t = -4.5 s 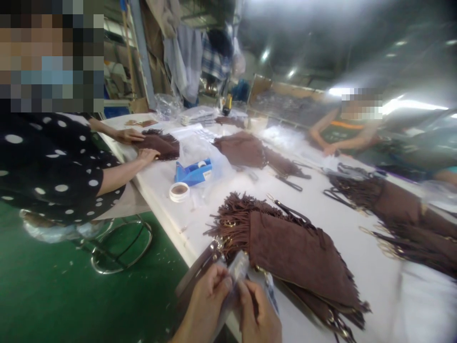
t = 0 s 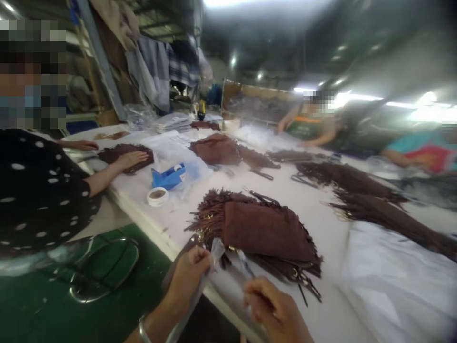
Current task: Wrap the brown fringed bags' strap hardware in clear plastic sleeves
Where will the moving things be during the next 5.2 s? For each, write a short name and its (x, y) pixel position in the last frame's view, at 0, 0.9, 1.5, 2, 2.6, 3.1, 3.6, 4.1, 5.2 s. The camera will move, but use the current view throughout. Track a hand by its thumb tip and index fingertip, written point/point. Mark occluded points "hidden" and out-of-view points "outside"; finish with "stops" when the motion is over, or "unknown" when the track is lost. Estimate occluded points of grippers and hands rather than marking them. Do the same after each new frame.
long clear plastic sleeve: (206, 272) (213, 263) (214, 263) (215, 263) (214, 260) (213, 260) (214, 263) (213, 265) (214, 258)

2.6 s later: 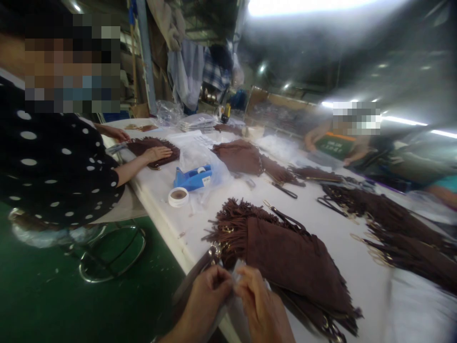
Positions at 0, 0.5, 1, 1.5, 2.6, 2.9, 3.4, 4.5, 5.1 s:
long clear plastic sleeve: (233, 286) (231, 285) (231, 288) (230, 291) (232, 282) (233, 287) (235, 288) (225, 317) (222, 331)
left hand: (235, 281)/(232, 284) (233, 291)/(232, 285) (232, 278)/(230, 286) (233, 278)/(230, 286) (233, 290)/(229, 282) (233, 287)/(234, 287) (232, 287)/(234, 289) (243, 284)/(234, 287) (238, 285)/(231, 287)
right hand: (243, 286)/(237, 275) (243, 283)/(234, 272) (245, 286)/(236, 277) (244, 289)/(239, 287) (236, 276)/(235, 291) (239, 277)/(233, 283) (243, 277)/(234, 286) (237, 285)/(233, 288) (236, 285)/(234, 287)

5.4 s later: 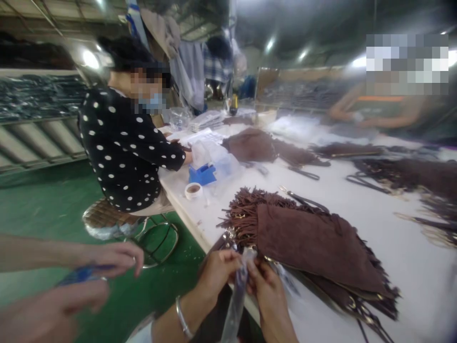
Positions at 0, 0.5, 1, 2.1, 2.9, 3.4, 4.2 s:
long clear plastic sleeve: (239, 293) (239, 289) (241, 285) (236, 282) (236, 285) (236, 292) (228, 278)
left hand: (245, 261)/(244, 265) (246, 258)/(241, 262) (249, 258)/(254, 273) (255, 270)/(259, 282) (250, 264)/(254, 273) (251, 271)/(253, 275) (211, 215)/(214, 214)
right hand: (246, 258)/(243, 260) (247, 258)/(244, 261) (248, 259)/(245, 260) (257, 272)/(250, 263) (251, 285)/(245, 272) (254, 281)/(248, 275) (252, 288)/(250, 272)

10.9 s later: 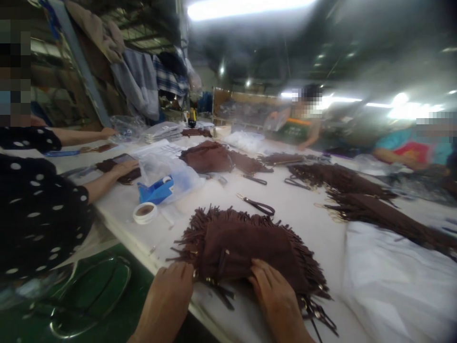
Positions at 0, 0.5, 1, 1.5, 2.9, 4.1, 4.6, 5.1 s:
brown fringed bag with strap: (246, 250) (245, 249) (255, 253) stops
left hand: (181, 278)/(191, 277) (232, 279)/(224, 265) (289, 288)/(290, 276) unknown
right hand: (253, 278)/(250, 268) (253, 281)/(251, 272) (265, 294)/(263, 283) outside outside unknown

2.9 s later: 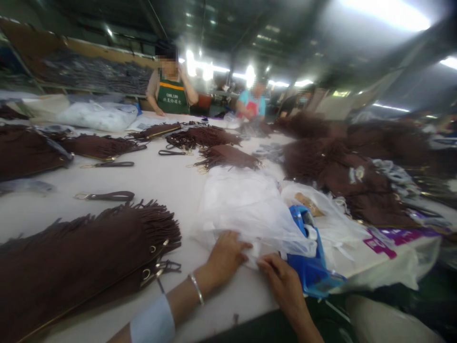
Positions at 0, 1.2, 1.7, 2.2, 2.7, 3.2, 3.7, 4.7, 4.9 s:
small clear plastic sleeve: (254, 253) hidden hidden outside outside outside outside outside outside

